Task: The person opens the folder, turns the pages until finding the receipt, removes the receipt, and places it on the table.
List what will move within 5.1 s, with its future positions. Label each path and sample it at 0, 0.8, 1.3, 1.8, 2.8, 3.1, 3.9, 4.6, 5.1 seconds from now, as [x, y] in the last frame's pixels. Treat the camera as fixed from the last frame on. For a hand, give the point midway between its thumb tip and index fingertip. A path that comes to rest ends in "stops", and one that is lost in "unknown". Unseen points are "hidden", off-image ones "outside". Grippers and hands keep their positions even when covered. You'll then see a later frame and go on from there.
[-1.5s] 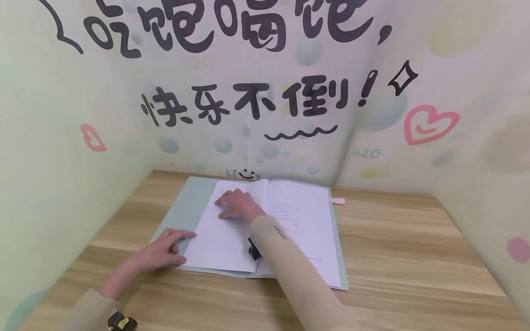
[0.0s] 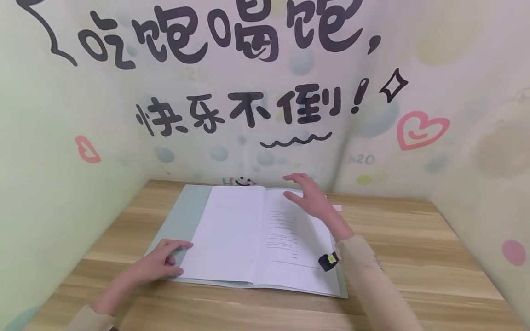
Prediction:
right hand: [282, 186] [321, 197] [321, 209] [321, 210] [321, 207] [323, 206] [322, 207] [322, 202] [320, 187]

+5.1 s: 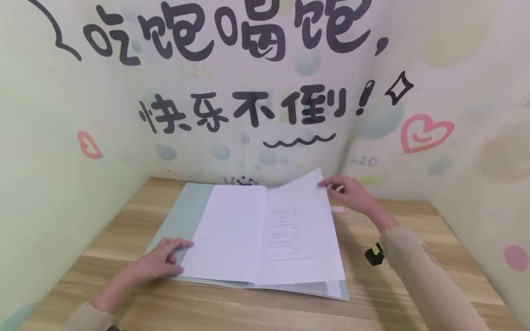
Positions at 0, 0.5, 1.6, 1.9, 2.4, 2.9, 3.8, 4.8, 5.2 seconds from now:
white page with short printed list: [298, 232] [290, 232] [247, 224] [233, 228] [223, 230] [223, 233] [226, 233] stops
left hand: [188, 258] [188, 258] [188, 257] [188, 258] [184, 256] [182, 248] [190, 255] stops
right hand: [323, 188] [308, 179] [247, 165] [233, 171] [214, 190] [209, 202] [207, 209] [274, 186] [307, 192]

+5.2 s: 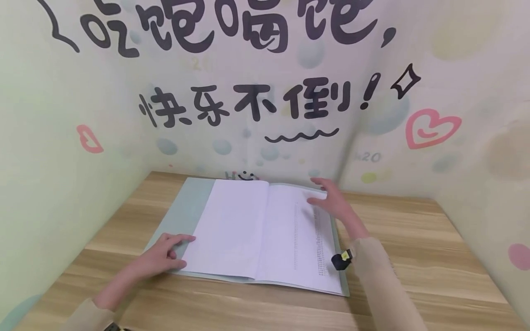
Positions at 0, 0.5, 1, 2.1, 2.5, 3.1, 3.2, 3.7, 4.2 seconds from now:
right hand: [309, 189] [324, 200] [323, 209] [323, 211] [323, 210] [319, 207] [319, 206] [323, 202] [324, 202]

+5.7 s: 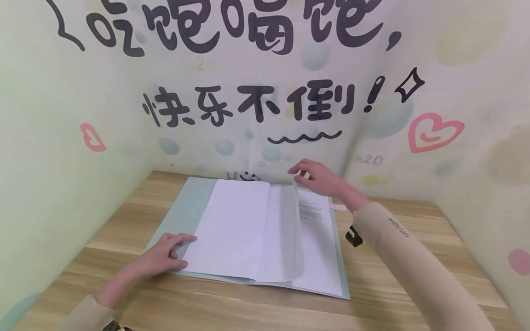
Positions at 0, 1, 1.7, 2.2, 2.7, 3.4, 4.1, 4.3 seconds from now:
white page with sideways text: [282, 233] [257, 228] [238, 231] [232, 230] stops
right hand: [291, 176] [254, 190] [245, 207] [235, 207] [228, 208] [222, 210] stops

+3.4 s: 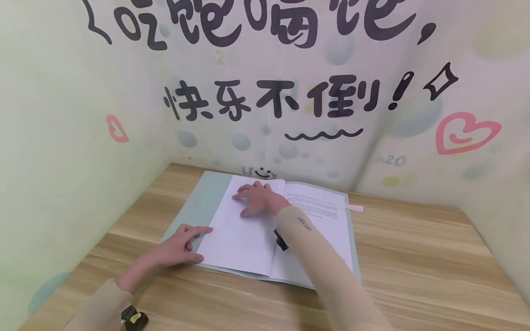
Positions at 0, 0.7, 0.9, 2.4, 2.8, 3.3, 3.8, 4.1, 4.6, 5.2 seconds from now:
white page with printed paragraph: [319, 225] [319, 225] [319, 225] [319, 225] [319, 225] [319, 225] [319, 225] [319, 225] [319, 225] [326, 237]
right hand: [237, 205] [235, 207] [235, 206] [312, 186] [332, 192] [344, 203] stops

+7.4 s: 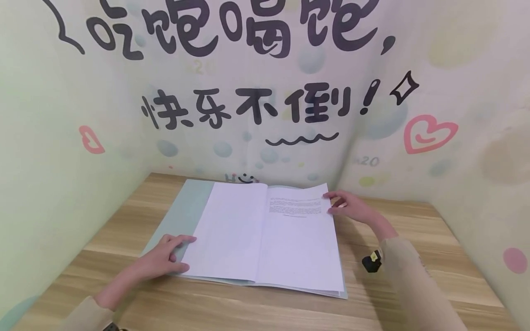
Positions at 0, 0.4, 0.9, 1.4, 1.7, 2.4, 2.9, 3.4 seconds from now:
white page with printed paragraph: [298, 237] [298, 235] [298, 234] [291, 235] [282, 235] [261, 225] [241, 225] [232, 228]
right hand: [325, 204] [325, 198] [321, 189] [303, 183] [291, 180] [269, 174] [251, 176] [236, 185]

